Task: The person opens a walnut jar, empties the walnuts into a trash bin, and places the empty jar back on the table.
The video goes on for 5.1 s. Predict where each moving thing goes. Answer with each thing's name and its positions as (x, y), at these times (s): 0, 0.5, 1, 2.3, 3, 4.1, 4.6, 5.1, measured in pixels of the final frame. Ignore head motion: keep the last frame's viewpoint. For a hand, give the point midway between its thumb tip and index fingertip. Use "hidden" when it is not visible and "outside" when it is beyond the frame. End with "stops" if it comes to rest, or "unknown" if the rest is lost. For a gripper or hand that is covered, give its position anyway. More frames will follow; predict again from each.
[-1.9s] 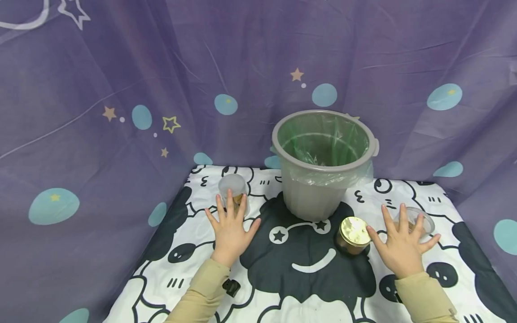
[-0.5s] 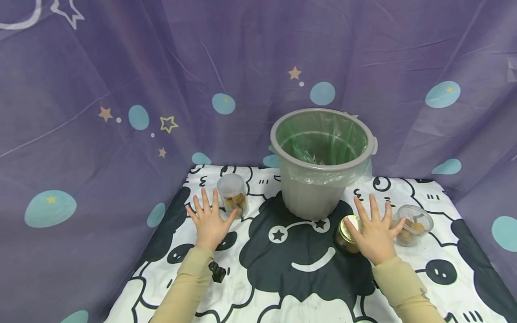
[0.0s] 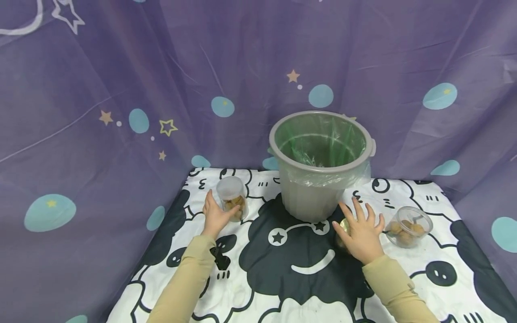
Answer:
tall clear plastic jar: (232, 199) (232, 199) (232, 198) (239, 210) (256, 222) (268, 231) (269, 232) (271, 235)
translucent plastic lid: (229, 188) (230, 188) (230, 188) (240, 202) (260, 214) (279, 225) (282, 227) (283, 230)
bunch of walnuts: (234, 205) (235, 205) (234, 204) (239, 217) (250, 228) (263, 235) (265, 236) (268, 239)
left hand: (218, 198) (219, 198) (226, 195) (235, 208) (252, 218) (265, 227) (268, 229) (270, 233)
right hand: (331, 212) (313, 217) (296, 222) (281, 223) (271, 217) (267, 225) (268, 227) (271, 231)

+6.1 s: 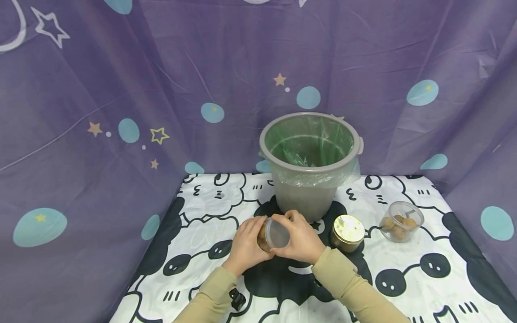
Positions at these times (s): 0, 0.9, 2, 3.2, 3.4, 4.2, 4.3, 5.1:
right hand: (267, 234) (270, 234) (268, 239) (272, 244) (271, 237) (271, 235) (271, 237) (269, 241)

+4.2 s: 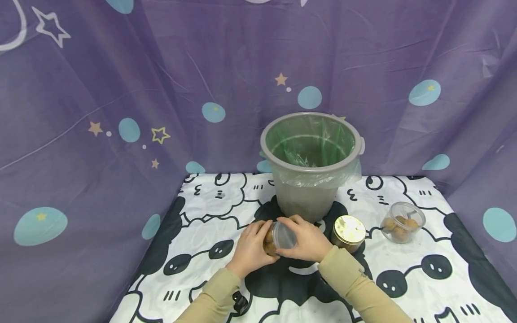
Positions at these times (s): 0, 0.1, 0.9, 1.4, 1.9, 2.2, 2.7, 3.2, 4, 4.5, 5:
right hand: (271, 235) (271, 237) (269, 241) (271, 233) (272, 239) (274, 248) (275, 230) (272, 234) (271, 246) (271, 231) (271, 236)

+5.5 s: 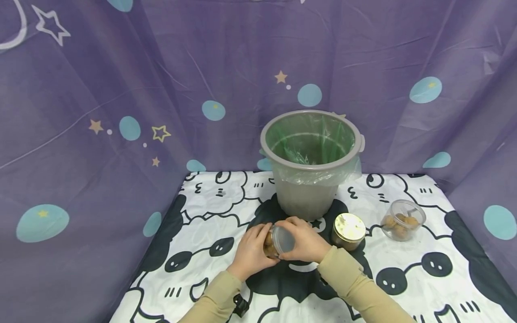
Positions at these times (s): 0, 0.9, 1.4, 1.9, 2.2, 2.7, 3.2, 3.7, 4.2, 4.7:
tall clear plastic jar: (270, 242) (268, 239) (258, 235) (250, 231) (249, 231) (247, 230) stops
translucent plastic lid: (284, 240) (292, 233) (292, 233) (287, 240) (282, 245) stops
bunch of walnuts: (269, 246) (266, 245) (256, 240) (249, 236) (248, 235) (246, 234) stops
left hand: (270, 241) (261, 239) (251, 236) (241, 233) (240, 232) (238, 232) stops
right hand: (272, 241) (282, 232) (285, 236) (279, 241) (273, 246) (268, 247) (268, 247) (270, 247) (271, 245) (279, 236)

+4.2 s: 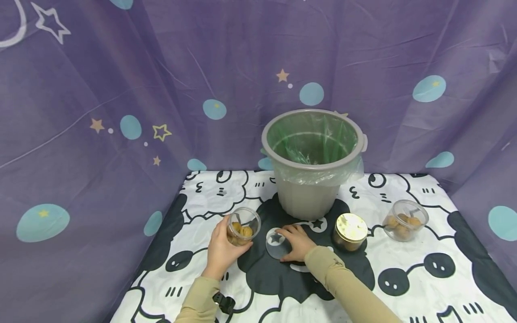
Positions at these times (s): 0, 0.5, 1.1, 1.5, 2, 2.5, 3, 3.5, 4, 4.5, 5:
tall clear plastic jar: (242, 227) (245, 228) (247, 230) (247, 230) (246, 229) (245, 229) (244, 228) (242, 223) (237, 212) (238, 194) (239, 176)
bunch of walnuts: (242, 231) (244, 232) (245, 234) (245, 235) (244, 234) (243, 233) (243, 233) (240, 227) (235, 217) (235, 200) (235, 184)
left hand: (235, 229) (237, 230) (239, 232) (239, 232) (237, 232) (237, 231) (236, 231) (233, 225) (229, 214) (229, 196) (229, 178)
right hand: (272, 245) (280, 236) (296, 217) (304, 205) (319, 177) (327, 166) stops

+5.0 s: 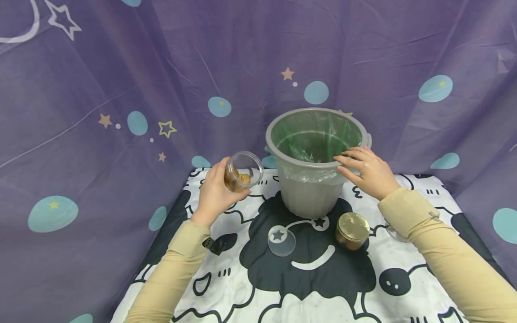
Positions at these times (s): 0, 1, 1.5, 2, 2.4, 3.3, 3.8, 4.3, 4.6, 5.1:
tall clear plastic jar: (242, 173) (261, 146) (266, 142) (264, 136) (263, 133) stops
bunch of walnuts: (238, 180) (255, 153) (262, 148) (268, 141) (277, 141) (277, 142) (283, 141) (283, 142) (280, 143) (278, 145)
left hand: (233, 175) (253, 148) (260, 143) (266, 135) (271, 134) (272, 133) (272, 131) (270, 129) stops

